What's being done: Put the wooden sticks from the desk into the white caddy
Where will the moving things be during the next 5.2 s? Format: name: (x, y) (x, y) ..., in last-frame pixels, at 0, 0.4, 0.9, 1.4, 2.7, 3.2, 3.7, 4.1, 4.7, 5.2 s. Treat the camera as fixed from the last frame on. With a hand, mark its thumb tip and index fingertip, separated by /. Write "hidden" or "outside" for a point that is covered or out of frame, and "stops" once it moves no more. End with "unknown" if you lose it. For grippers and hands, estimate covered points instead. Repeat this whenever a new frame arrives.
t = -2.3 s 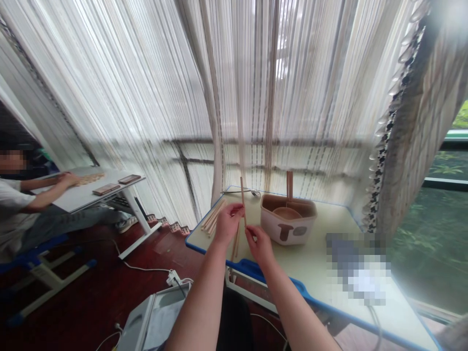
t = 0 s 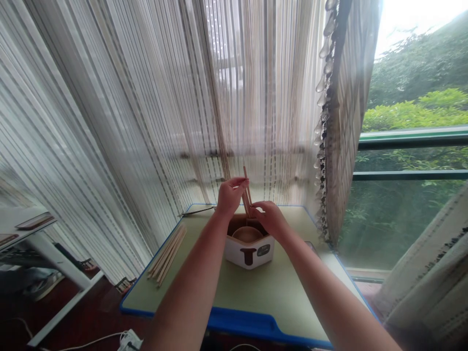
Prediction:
brown wooden stick: (248, 193) (249, 198) (249, 203) (250, 203) (248, 203) (246, 204) (246, 204) (246, 204) hidden hidden
brown wooden stick: (170, 302) (170, 302) (170, 302) (170, 302) (170, 302) (170, 302) (170, 302) (170, 302) (168, 295) (161, 293)
left hand: (250, 181)/(248, 179) (250, 184)/(249, 182) (246, 187)/(246, 183) (247, 193)/(241, 185) (248, 205)/(247, 200) (206, 218)/(205, 212) (190, 268)/(187, 259) (186, 269)/(185, 263) (186, 266)/(186, 264) (180, 261)/(185, 266)
right hand: (254, 209)/(250, 208) (254, 209)/(251, 209) (257, 214)/(254, 207) (255, 210)/(251, 209) (252, 209)/(249, 207) (254, 206)/(256, 194) (194, 282)/(188, 273) (191, 288)/(191, 280) (205, 278)/(209, 274) (208, 276)/(208, 274)

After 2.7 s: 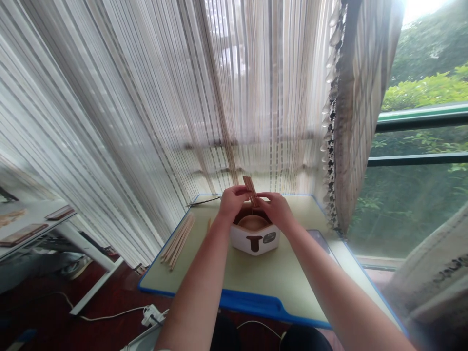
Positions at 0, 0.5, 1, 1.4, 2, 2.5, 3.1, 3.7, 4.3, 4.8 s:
brown wooden stick: hidden hidden (200, 254) (200, 254) (203, 249) (196, 245) (188, 249) (188, 249) (185, 250) (189, 249)
left hand: (254, 194)/(252, 189) (212, 207)/(210, 202) (199, 254)/(196, 246) (195, 255)/(194, 250) (195, 252)/(195, 251) (189, 248)/(194, 252) (181, 248)/(187, 248) (185, 255)/(189, 251) (184, 251)/(187, 248) (188, 245)/(188, 240)
right hand: (258, 198)/(255, 197) (260, 195)/(261, 183) (203, 267)/(196, 259) (200, 272)/(200, 264) (214, 263)/(217, 260) (216, 261)/(216, 260) (211, 264)/(210, 259) (209, 265)/(209, 261) (206, 268)/(205, 262) (205, 272)/(202, 267)

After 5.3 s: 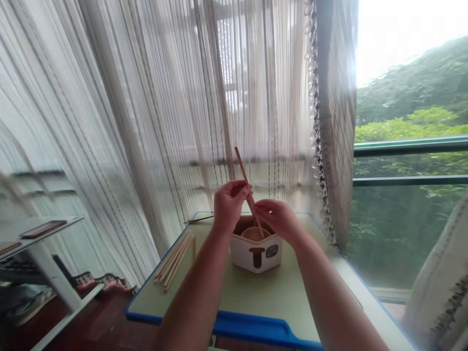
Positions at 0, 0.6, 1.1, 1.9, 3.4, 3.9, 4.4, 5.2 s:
brown wooden stick: (249, 193) (256, 181) (255, 188) (255, 197) (256, 204) stops
left hand: (249, 185)/(247, 182) (257, 181)/(256, 177) (257, 186)/(256, 184) (254, 189)/(254, 187) (252, 196)/(251, 192) (252, 194)/(251, 191) (249, 190)/(243, 175) (190, 255)/(186, 246)
right hand: (254, 209)/(252, 209) (263, 199)/(259, 199) (261, 208)/(259, 207) (262, 211)/(260, 212) (262, 214)/(261, 215) (263, 212)/(261, 213) (266, 210)/(264, 207) (199, 275)/(194, 276)

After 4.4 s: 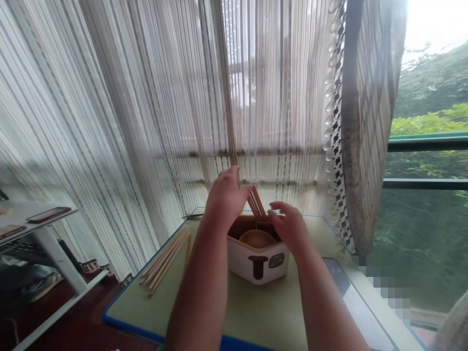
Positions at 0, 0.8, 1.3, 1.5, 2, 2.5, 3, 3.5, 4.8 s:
brown wooden stick: (189, 249) (189, 249) (128, 306) (115, 311) (102, 298) (123, 293) (129, 294) (135, 278) (244, 158)
left hand: (251, 186)/(243, 167) (181, 257)/(179, 246) (187, 258)/(189, 254) (182, 249)/(185, 244) (174, 245)/(177, 240) (180, 247)/(180, 245) (177, 248)/(179, 248) (178, 249)/(181, 242) (246, 167)/(244, 163)
right hand: (272, 211)/(269, 207) (187, 283)/(181, 284) (193, 273)/(191, 267) (185, 281)/(186, 282) (186, 285)/(187, 293) (190, 279)/(192, 287) (188, 287)/(192, 300) (189, 279)/(188, 289) (266, 198)/(262, 196)

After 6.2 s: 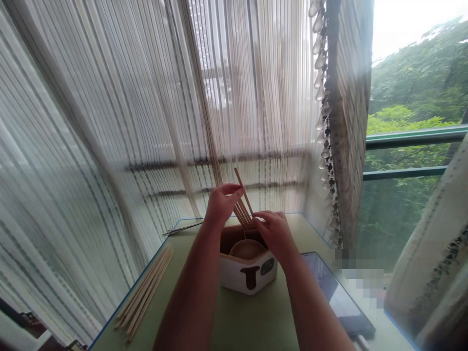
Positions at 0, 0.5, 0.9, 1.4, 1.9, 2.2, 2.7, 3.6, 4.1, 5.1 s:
brown wooden stick: (245, 195) (249, 207) (252, 209) (252, 213) (255, 213) (252, 211) (252, 211) hidden hidden hidden
left hand: (246, 190)/(243, 188) (245, 196)/(242, 192) (247, 201)/(244, 194) (247, 203)/(245, 197) (247, 204)/(246, 197) (243, 206)/(232, 191) (148, 281)/(142, 276) (137, 305)/(137, 305) (141, 304)/(141, 303) (142, 296)/(149, 291)
right hand: (256, 218)/(253, 216) (260, 222)/(256, 221) (261, 223)/(256, 222) (261, 226)/(257, 226) (260, 226)/(257, 223) (259, 225)/(259, 222) (192, 308)/(179, 297) (187, 314)/(180, 299) (189, 308)/(181, 295) (180, 308)/(179, 290)

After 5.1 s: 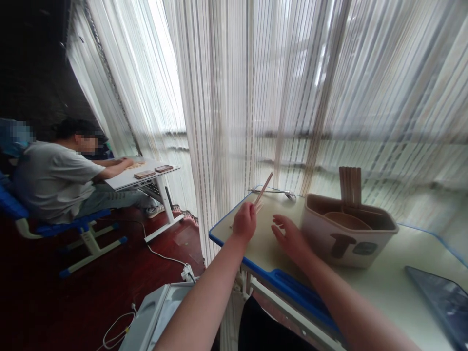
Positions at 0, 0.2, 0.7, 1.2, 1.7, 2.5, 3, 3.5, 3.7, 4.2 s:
pale wooden stick: (260, 196) (266, 201) (282, 214) (277, 225) (278, 231) (280, 219) (279, 209) (295, 192) (317, 186) (357, 179)
left hand: (253, 207)/(255, 208) (259, 209)/(261, 211) (274, 223)/(273, 224) (276, 232)/(275, 232) (277, 239)/(275, 237) (269, 218)/(271, 218) (271, 220)/(271, 222) (294, 194)/(290, 193) (320, 186)/(314, 186) (369, 179)/(360, 177)
right hand: (275, 226)/(273, 217) (278, 222)/(276, 214) (286, 216)/(287, 208) (285, 218)/(283, 210) (286, 222)/(279, 214) (280, 222)/(275, 219) (283, 221)/(280, 214) (302, 214)/(296, 200) (326, 209)/(317, 195) (360, 198)/(357, 190)

